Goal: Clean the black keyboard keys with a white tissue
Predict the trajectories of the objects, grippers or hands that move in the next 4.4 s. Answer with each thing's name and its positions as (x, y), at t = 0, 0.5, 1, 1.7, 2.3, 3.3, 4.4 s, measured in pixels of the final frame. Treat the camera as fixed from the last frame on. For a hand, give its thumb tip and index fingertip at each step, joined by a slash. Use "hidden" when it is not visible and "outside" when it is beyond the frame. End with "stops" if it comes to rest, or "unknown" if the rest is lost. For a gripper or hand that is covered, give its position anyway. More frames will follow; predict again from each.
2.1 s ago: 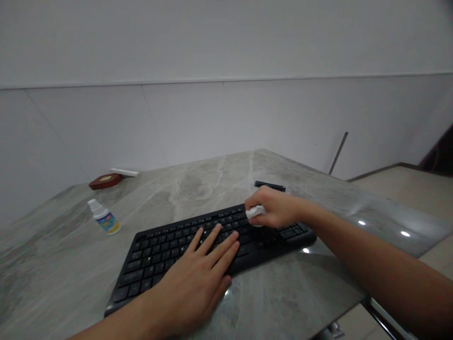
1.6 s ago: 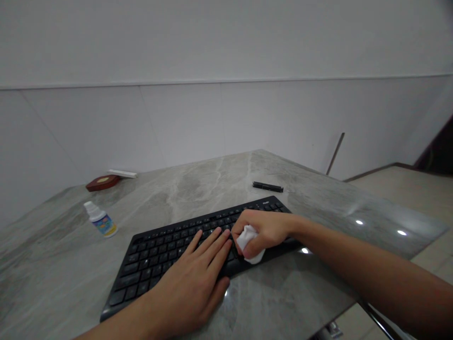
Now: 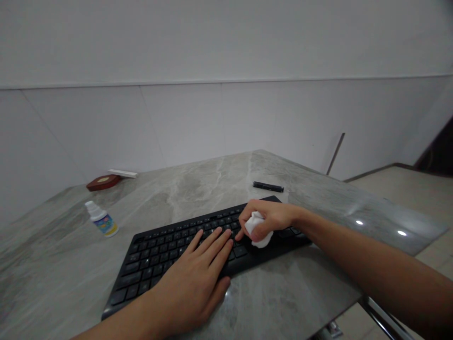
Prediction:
crumpled white tissue: (258, 230) (264, 221) (262, 234) (260, 216) (253, 223) (244, 235) (257, 226)
right hand: (256, 245)/(254, 238) (262, 237)/(260, 232) (265, 251)/(259, 246) (256, 228)/(256, 225) (254, 235)/(251, 232) (245, 245)/(244, 242) (264, 232)/(259, 233)

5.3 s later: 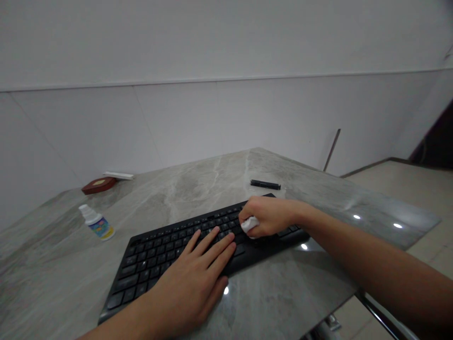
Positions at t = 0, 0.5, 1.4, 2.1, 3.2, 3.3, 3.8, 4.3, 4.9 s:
crumpled white tissue: (249, 225) (243, 222) (243, 230) (242, 231) (251, 224) (253, 220) (261, 224) (257, 217) (260, 205)
right hand: (252, 234)/(250, 236) (241, 229)/(241, 230) (244, 237)/(244, 238) (238, 242)/(231, 238) (246, 233)/(241, 230) (249, 230)/(245, 226) (260, 235)/(257, 233) (255, 227)/(250, 224) (254, 210)/(249, 210)

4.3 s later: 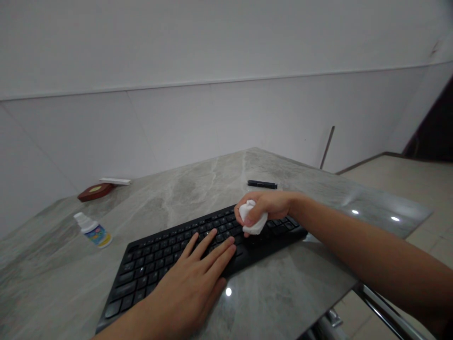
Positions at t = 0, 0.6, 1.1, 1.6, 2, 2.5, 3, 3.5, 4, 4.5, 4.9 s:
crumpled white tissue: (252, 218) (255, 206) (251, 213) (264, 196) (258, 223) (270, 216) (267, 219) (274, 212) (271, 214) (264, 221) (263, 219)
right hand: (251, 228)/(246, 225) (249, 211)/(245, 211) (246, 219)/(241, 218) (258, 206)/(258, 204) (262, 233)/(256, 229) (272, 229)/(264, 221) (272, 228)/(266, 222) (278, 224)/(270, 218) (274, 227)/(267, 221) (268, 233)/(261, 224) (267, 231)/(259, 220)

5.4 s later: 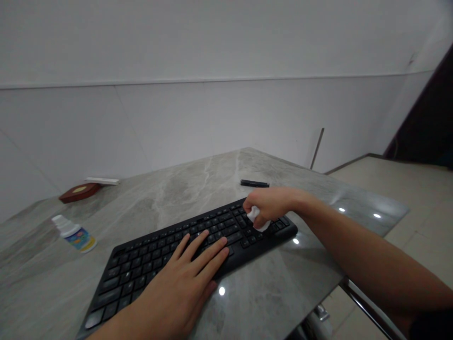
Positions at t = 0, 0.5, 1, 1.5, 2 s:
crumpled white tissue: (257, 217) (261, 213) (265, 214) stops
right hand: (260, 228)/(252, 219) (262, 225)/(253, 215) (271, 224)/(259, 214) stops

